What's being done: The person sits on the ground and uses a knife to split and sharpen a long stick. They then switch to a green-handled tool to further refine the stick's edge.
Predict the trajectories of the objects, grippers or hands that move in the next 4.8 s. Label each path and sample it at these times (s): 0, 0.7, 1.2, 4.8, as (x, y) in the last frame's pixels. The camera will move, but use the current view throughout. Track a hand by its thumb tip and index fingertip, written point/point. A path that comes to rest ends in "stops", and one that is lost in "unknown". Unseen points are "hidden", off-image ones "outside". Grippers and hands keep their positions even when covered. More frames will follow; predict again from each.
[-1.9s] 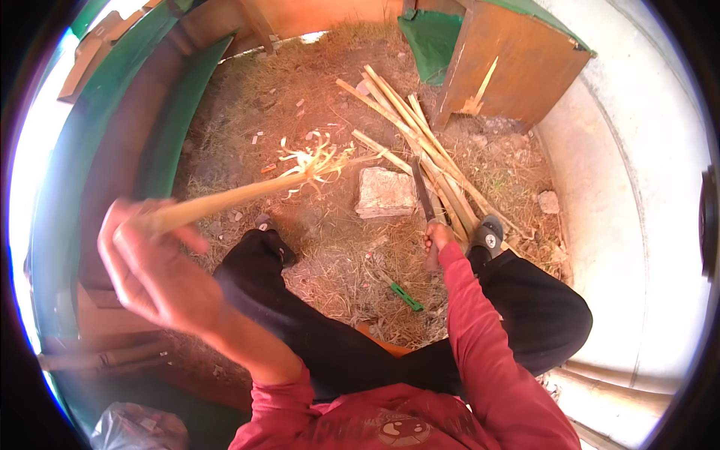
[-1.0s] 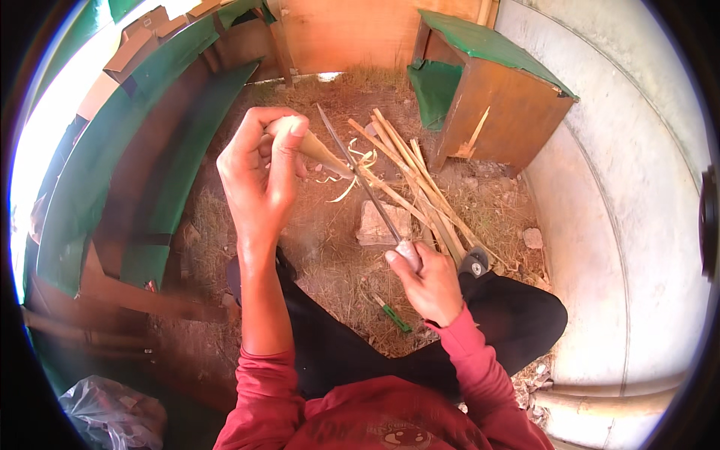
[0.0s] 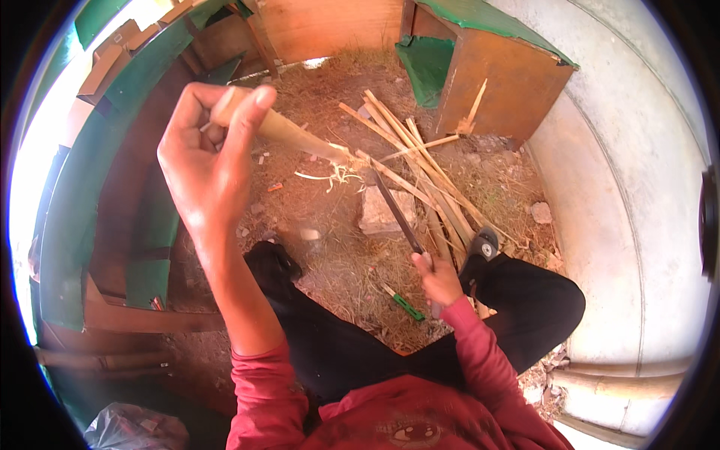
long bamboo stick: (315, 145) (298, 162) (310, 144) hidden
machete with wooden handle: (403, 223) (350, 189) (392, 143) (401, 224)
left hand: (265, 90)/(245, 106) (239, 101)/(223, 116) (249, 100)/(234, 88) unknown
right hand: (409, 253)/(419, 266) (375, 238)/(394, 241) (397, 221)/(406, 232) (403, 248)/(408, 260)

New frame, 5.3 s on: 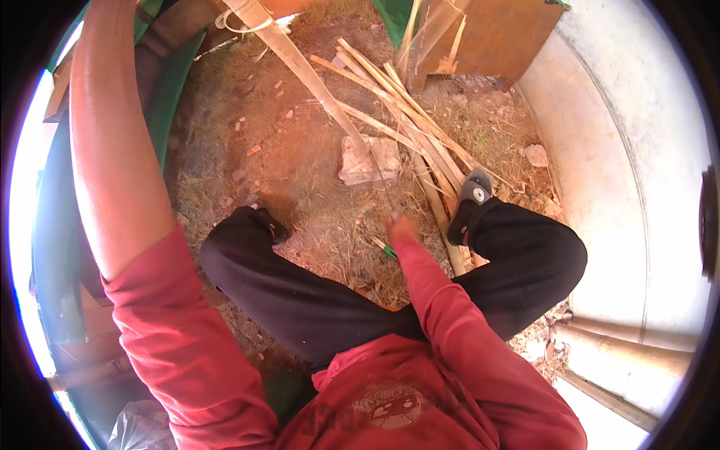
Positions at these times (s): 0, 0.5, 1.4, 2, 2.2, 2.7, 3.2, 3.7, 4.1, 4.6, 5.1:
long bamboo stick: hidden hidden (229, 39) (222, 52) (209, 58) (237, 54) (224, 59) (229, 59) (239, 67) (240, 69) (254, 76)
machete with wooden handle: (385, 188) (397, 156) (362, 83) (293, 107) (290, 127) (282, 135) (312, 127) (304, 120) (353, 165) (403, 115) (334, 120)
right hand: (384, 211)/(398, 217) (397, 178)/(393, 198) (327, 202)/(332, 186) (285, 229)/(307, 207) (301, 208)/(326, 206) (301, 240)/(325, 206) (332, 217)/(352, 215) (318, 232)/(346, 218) (358, 219)/(380, 219) (390, 208)/(398, 204) (346, 215)/(363, 203)

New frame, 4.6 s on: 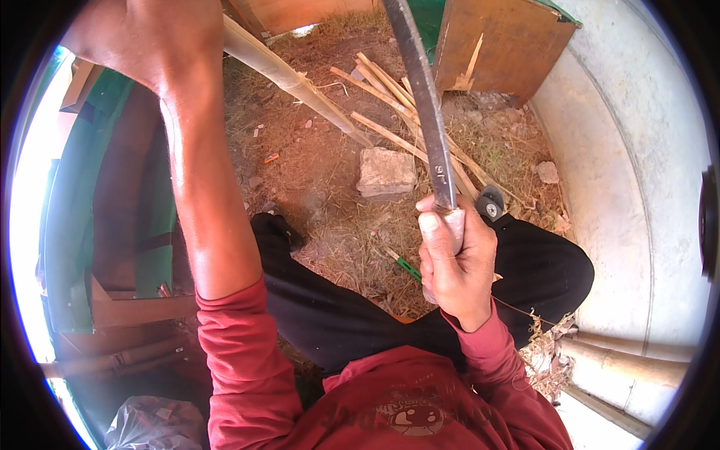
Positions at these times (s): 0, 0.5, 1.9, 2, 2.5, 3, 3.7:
long bamboo stick: (292, 82) (296, 88) (273, 96) (277, 91) (267, 91) (245, 116) (223, 151)
machete with wooden handle: (433, 135) (368, 136) (353, 157) (349, 146) (338, 139) (312, 161) (307, 190)
right hand: (419, 221)/(424, 217) (377, 226)/(392, 215) (382, 200)/(370, 228) (380, 194)/(371, 219) (360, 196)/(372, 206) (340, 219)/(359, 229) (343, 220)/(353, 257)

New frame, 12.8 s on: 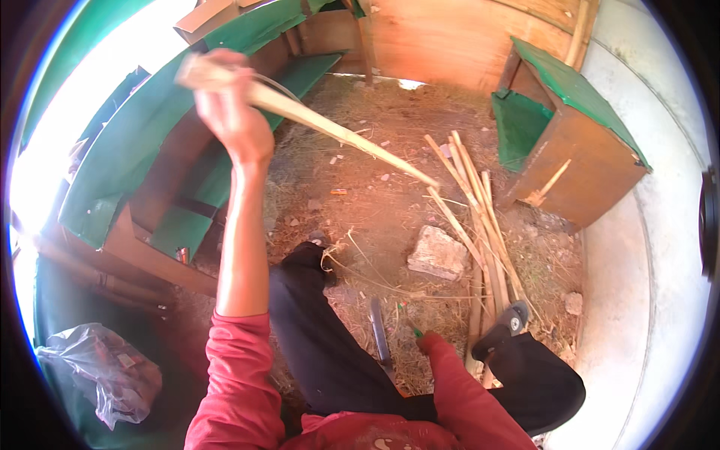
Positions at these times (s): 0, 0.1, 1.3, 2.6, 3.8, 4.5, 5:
long bamboo stick: (326, 126) (340, 135) (362, 244) (357, 289) (339, 277) (369, 286) (354, 277)
green-handled utility knife: (416, 332) (418, 331) (393, 295) (348, 336) (352, 305) (405, 282) (373, 307)
left hand: (218, 64)/(220, 48) (258, 74)/(263, 63) (338, 255)/(325, 219) (329, 327)/(304, 320) (294, 319)/(270, 321) (325, 328)/(301, 326) (319, 330)/(296, 312)
right hand: (417, 346)/(424, 346) (416, 339)/(426, 343) (389, 327)/(397, 303) (345, 352)/(355, 339) (340, 320)/(356, 318) (388, 286)/(396, 288) (356, 322)/(371, 321)

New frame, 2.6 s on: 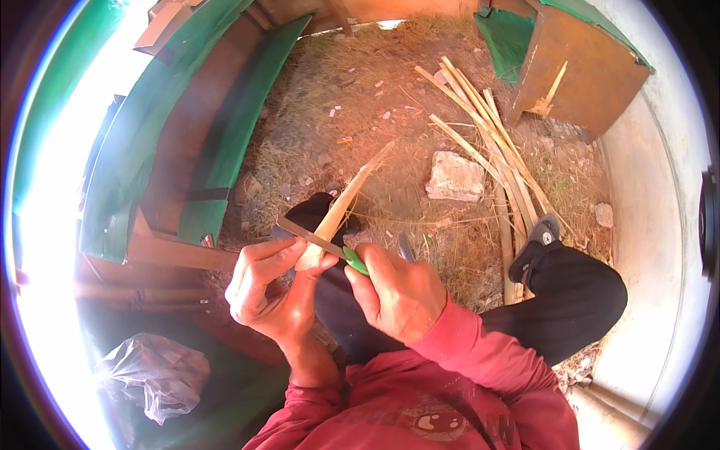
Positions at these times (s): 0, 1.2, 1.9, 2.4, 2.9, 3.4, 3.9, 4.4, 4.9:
long bamboo stick: (343, 202) (325, 197) (357, 198) (342, 194) (342, 190) (321, 195) (337, 193) (327, 205) (334, 204)
green-handled utility knife: (350, 258) (355, 230) (413, 202) (377, 227) (371, 219) (370, 221) (390, 199) (345, 235) (414, 191)
left hand: (327, 250)/(294, 243) (290, 249)/(268, 257) (321, 252)/(297, 254) (318, 257)/(290, 241) (315, 240)/(289, 228) (318, 231)/(298, 220) (332, 249)/(305, 238) (299, 260)/(274, 251) (306, 272)/(279, 255)
right hand: (350, 276)/(357, 260) (346, 248)/(363, 244) (396, 210)/(405, 211) (362, 246)/(378, 243) (366, 236)/(376, 232) (363, 226)/(374, 222) (385, 215)/(393, 210) (357, 234)/(367, 226) (408, 196)/(419, 198)

